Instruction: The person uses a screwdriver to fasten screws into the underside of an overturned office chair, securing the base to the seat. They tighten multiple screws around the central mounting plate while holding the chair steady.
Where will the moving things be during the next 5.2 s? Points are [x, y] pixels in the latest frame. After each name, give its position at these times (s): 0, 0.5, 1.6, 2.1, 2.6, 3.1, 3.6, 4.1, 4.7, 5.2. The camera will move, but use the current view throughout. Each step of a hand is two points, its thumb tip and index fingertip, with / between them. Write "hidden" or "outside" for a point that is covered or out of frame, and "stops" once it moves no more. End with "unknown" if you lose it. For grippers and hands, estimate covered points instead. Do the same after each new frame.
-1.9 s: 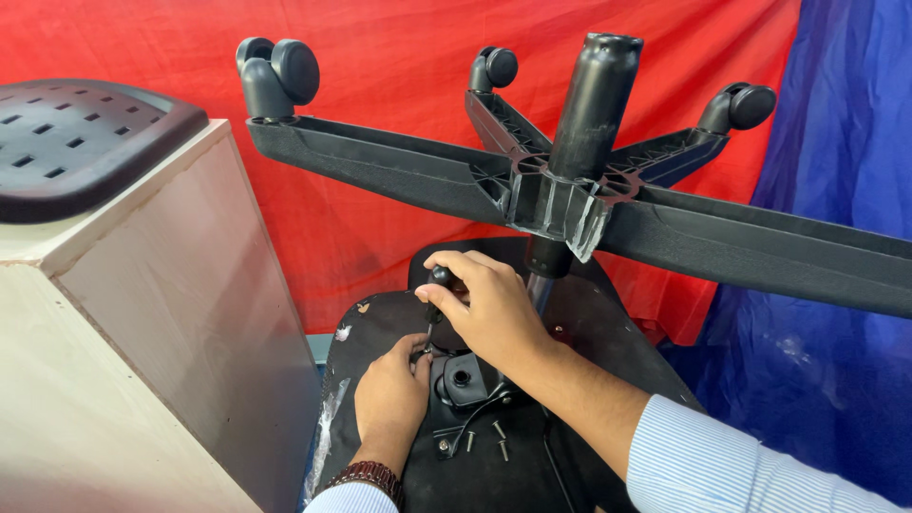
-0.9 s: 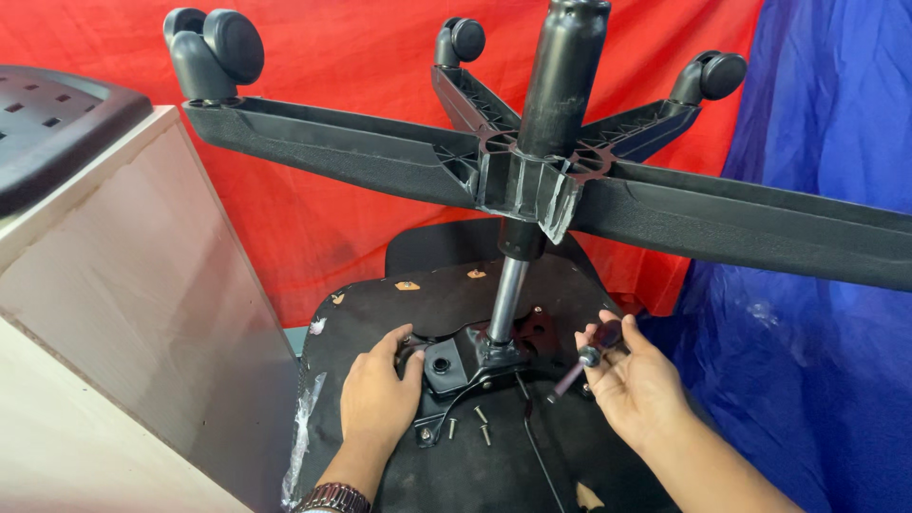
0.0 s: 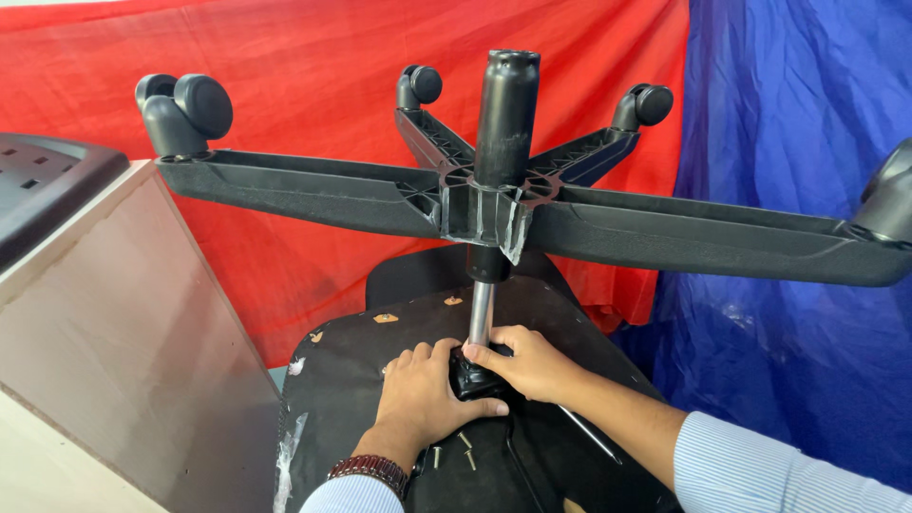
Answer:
black-handled screwdriver: [567, 412] [574, 405] [573, 400] [572, 403] [573, 405] [572, 405] [567, 398] [574, 402] [511, 338] [388, 307]
silver screw: [436, 457] [436, 457] [436, 457] [440, 459] [453, 462] [387, 384] [314, 332] [309, 337] [314, 334] [302, 330]
left hand: [504, 414]/[454, 349] [504, 418]/[453, 352] [442, 445]/[418, 435] [454, 489]/[422, 455] [452, 480]/[440, 458] [379, 394]/[380, 397] [317, 335]/[308, 337] [315, 340]/[303, 339] [318, 339]/[309, 339] [307, 335]/[301, 330]
right hand: [469, 351]/[472, 353] [469, 351]/[471, 355] [482, 350]/[481, 360] [481, 355]/[478, 360] [482, 356]/[478, 357] [484, 369]/[474, 351] [483, 375]/[474, 352] [483, 377]/[475, 357] [498, 350]/[480, 319] [376, 320]/[377, 278]

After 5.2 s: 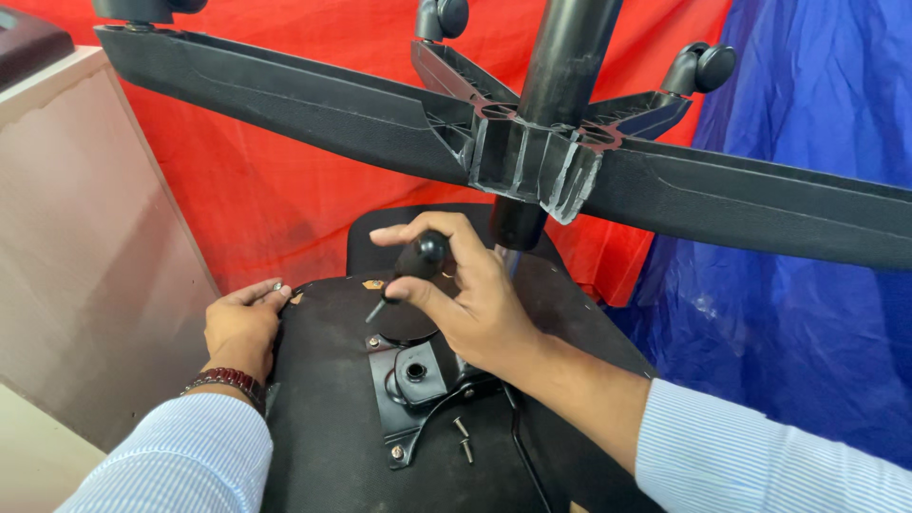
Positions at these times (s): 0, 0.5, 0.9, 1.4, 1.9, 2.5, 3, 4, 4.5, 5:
black-handled screwdriver: [406, 274] [376, 298] [380, 300] [380, 299] [379, 300] [381, 300] [379, 300] [337, 247] [316, 240] [311, 239]
silver screw: [276, 286] [276, 291] [285, 288] [294, 295] [294, 293] [289, 293] [290, 293] [300, 295] stops
left hand: [286, 294]/[279, 287] [288, 294]/[280, 287] [283, 294]/[276, 285] [288, 296]/[284, 286] [291, 291]/[291, 284] [291, 297]/[291, 284] [292, 298]/[287, 293] [300, 299]/[295, 295] stops
right hand: [391, 288]/[397, 238] [374, 306]/[378, 275] [378, 305]/[381, 277] [380, 306]/[382, 280] [378, 308]/[381, 279] [378, 306]/[383, 279] [377, 306]/[382, 278] [343, 240]/[354, 209] [317, 227]/[323, 198] [319, 218]/[311, 188]

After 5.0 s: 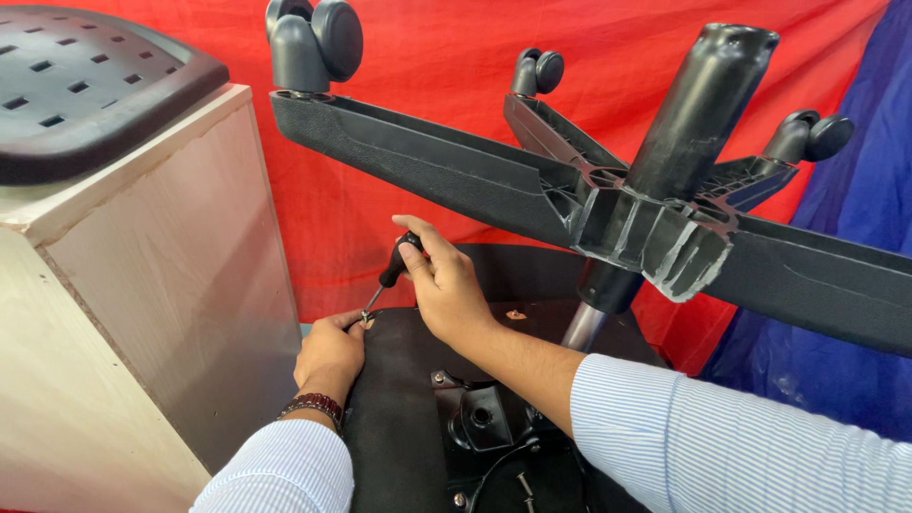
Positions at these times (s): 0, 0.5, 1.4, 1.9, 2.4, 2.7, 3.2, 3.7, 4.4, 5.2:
black-handled screwdriver: [392, 272] [387, 270] [399, 288] [430, 264] [411, 281] [395, 285] [390, 284] [384, 282] [376, 278] [374, 276]
right hand: [403, 253]/[398, 224] [397, 237]/[390, 206] [407, 254]/[396, 252] [440, 260]/[455, 234] [418, 267]/[425, 244] [398, 277]/[401, 252] [390, 275]/[392, 250] [381, 273]/[385, 248] [362, 255]/[372, 248] [361, 258]/[366, 237]

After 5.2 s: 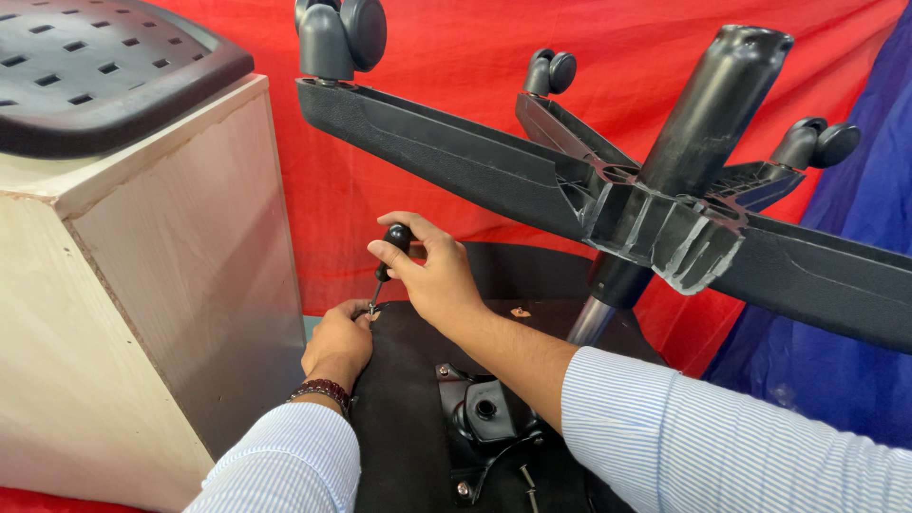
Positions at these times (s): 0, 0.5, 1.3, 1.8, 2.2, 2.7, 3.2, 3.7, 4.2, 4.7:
right hand: [375, 248]/[380, 228] [393, 227]/[393, 238] [388, 213]/[383, 217] [397, 228]/[386, 220] [389, 223]/[388, 224] [394, 224]/[389, 208] [399, 217]/[390, 200] [396, 222]/[390, 183] [385, 244]/[379, 205] [387, 241]/[385, 212]

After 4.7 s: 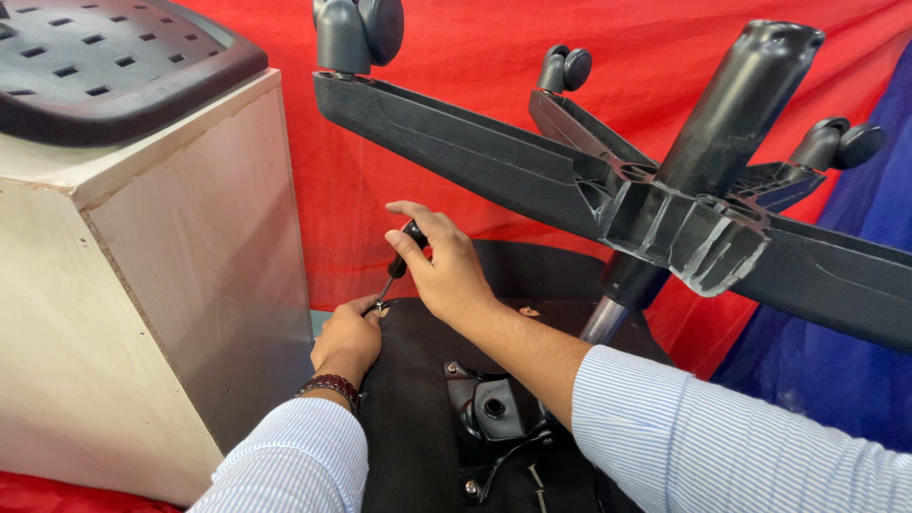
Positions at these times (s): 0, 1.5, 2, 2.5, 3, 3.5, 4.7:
right hand: [397, 241]/[396, 211] [402, 232]/[407, 191] [398, 242]/[398, 204] [403, 231]/[400, 208] [406, 226]/[408, 186] [399, 239]/[392, 197] [408, 228]/[398, 195]

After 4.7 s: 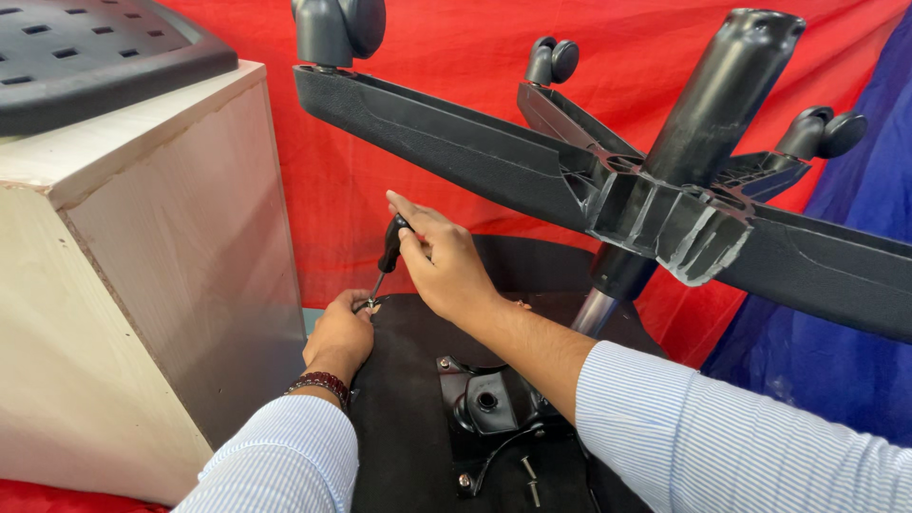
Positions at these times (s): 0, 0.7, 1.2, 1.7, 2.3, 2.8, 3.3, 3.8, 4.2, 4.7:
right hand: [395, 222]/[385, 188] [391, 224]/[387, 185] [395, 228]/[383, 202] [384, 248]/[375, 214] [377, 245]/[395, 222] [399, 236]/[391, 200] [392, 240]/[381, 208] [391, 247]/[393, 226] [392, 252]/[397, 228] [400, 246]/[409, 228]

